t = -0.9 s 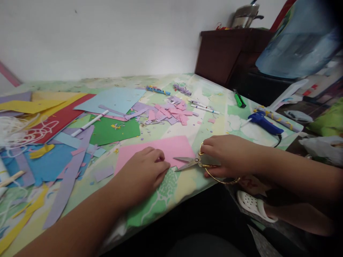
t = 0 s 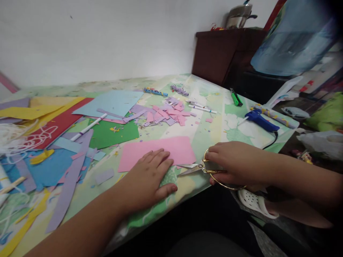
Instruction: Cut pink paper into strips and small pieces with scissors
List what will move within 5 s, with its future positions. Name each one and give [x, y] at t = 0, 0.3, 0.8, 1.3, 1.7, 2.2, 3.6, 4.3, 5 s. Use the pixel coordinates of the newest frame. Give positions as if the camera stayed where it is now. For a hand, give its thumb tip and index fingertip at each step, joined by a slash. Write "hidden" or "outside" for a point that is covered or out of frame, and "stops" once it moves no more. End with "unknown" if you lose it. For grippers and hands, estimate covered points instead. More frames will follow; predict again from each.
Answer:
gold-handled scissors: [204, 168] [203, 165] [198, 166] [192, 166] [192, 165] [195, 167] [200, 162] [201, 159] [199, 163]
left hand: [175, 187]/[174, 162] [175, 187]/[174, 162] [175, 188]/[174, 162] [176, 190]/[174, 160] [176, 190]/[175, 160] [170, 175]/[175, 161] unknown
right hand: [214, 179]/[215, 167] [213, 178]/[213, 165] [206, 179]/[208, 166] [198, 179]/[202, 166] [199, 179]/[205, 164] [202, 183]/[206, 166] [210, 177]/[213, 165] [208, 168]/[214, 164] [206, 173]/[210, 164]

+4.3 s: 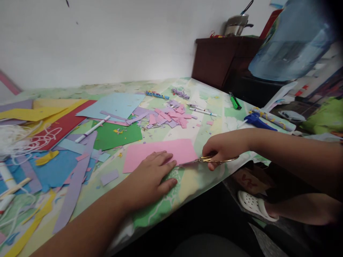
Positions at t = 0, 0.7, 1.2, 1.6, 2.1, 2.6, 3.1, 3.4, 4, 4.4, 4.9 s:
gold-handled scissors: [203, 160] [201, 164] [201, 164] [201, 163] [198, 164] [196, 165] [196, 163] [195, 164] [197, 165] [196, 163] [194, 164]
left hand: [176, 181]/[178, 163] [176, 184]/[178, 162] [176, 184]/[178, 162] [167, 177]/[171, 162] [167, 181]/[174, 164] [166, 176]/[174, 164] [165, 168]/[168, 163] [164, 168]/[168, 165] [167, 173]/[172, 164] stops
right hand: [211, 169]/[216, 165] [208, 174]/[212, 166] [209, 171]/[212, 165] [209, 172]/[212, 164] [207, 173]/[209, 164] [204, 175]/[206, 165] [202, 176]/[205, 163] [202, 177]/[204, 163] [205, 179]/[208, 166] [205, 172]/[206, 165] [202, 174]/[204, 165]

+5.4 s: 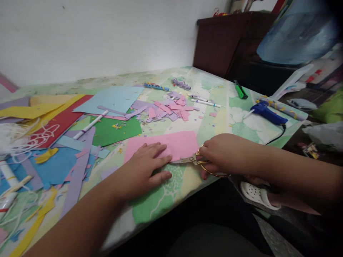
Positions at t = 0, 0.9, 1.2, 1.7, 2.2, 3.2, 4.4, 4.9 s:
gold-handled scissors: [196, 158] [192, 160] [189, 157] [189, 160] [188, 162] [188, 159] [181, 158] [181, 158]
left hand: [169, 175]/[174, 157] [163, 168]/[173, 156] [158, 163]/[166, 150] [154, 167]/[169, 161] [163, 170]/[172, 158] [160, 176]/[166, 155] [152, 162]/[161, 159] [157, 159]/[161, 160]
right hand: [203, 171]/[209, 161] [199, 173]/[203, 160] [196, 170]/[202, 159] [195, 174]/[201, 160] [192, 179]/[199, 165] [197, 170]/[201, 160] [186, 170]/[194, 157] [189, 166]/[192, 157]

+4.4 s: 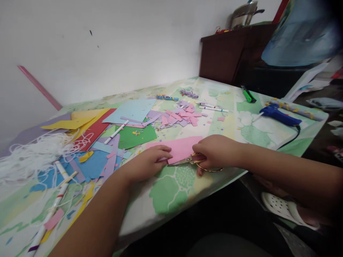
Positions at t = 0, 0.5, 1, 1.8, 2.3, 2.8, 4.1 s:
gold-handled scissors: [192, 158] [193, 159] [205, 152] [175, 132] [174, 131] [174, 130] [171, 137]
pink paper sheet: [176, 149] [178, 150] [183, 154] stops
narrow pink paper strip: hidden hidden [174, 150] [172, 156] [176, 151] [161, 142] [156, 137]
left hand: [167, 161]/[175, 159] [172, 159]/[175, 160] [169, 153]/[169, 157] [176, 143]/[181, 148] [178, 144]/[179, 152] [165, 133]/[167, 137] [160, 133]/[162, 138]
right hand: [198, 169]/[204, 158] [200, 166]/[202, 158] [209, 168]/[216, 154] [173, 143]/[174, 136] [171, 140]/[175, 135] [173, 139]/[180, 133] [170, 147]/[178, 139]

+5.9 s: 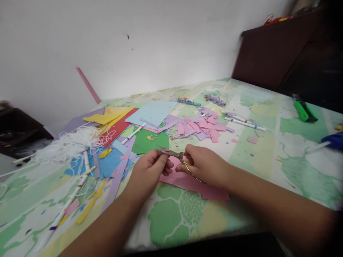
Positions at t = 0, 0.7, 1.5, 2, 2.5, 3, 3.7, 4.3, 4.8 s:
left hand: [169, 154]/[172, 160] [168, 154]/[171, 160] [166, 155]/[169, 159] [169, 157]/[171, 161] [170, 157]/[173, 162] [169, 157]/[171, 162] [165, 160]/[171, 170] [164, 158]/[169, 170] [168, 158]/[172, 174]
right hand: [178, 167]/[188, 160] [177, 170]/[190, 166] [178, 172]/[192, 166] [178, 172]/[192, 166] [179, 173]/[192, 167] [177, 174]/[192, 167] [178, 179]/[193, 172] [176, 177]/[190, 171] [177, 179]/[189, 172]

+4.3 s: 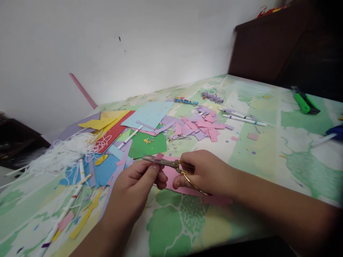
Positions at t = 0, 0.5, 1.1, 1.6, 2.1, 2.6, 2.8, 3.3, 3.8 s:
left hand: [159, 163]/[165, 176] [162, 163]/[167, 180] [162, 164]/[165, 178] [161, 165]/[162, 189] [159, 165]/[164, 171] [158, 165]/[163, 180] [157, 166]/[163, 180] [161, 165]/[163, 173] [157, 163]/[162, 175]

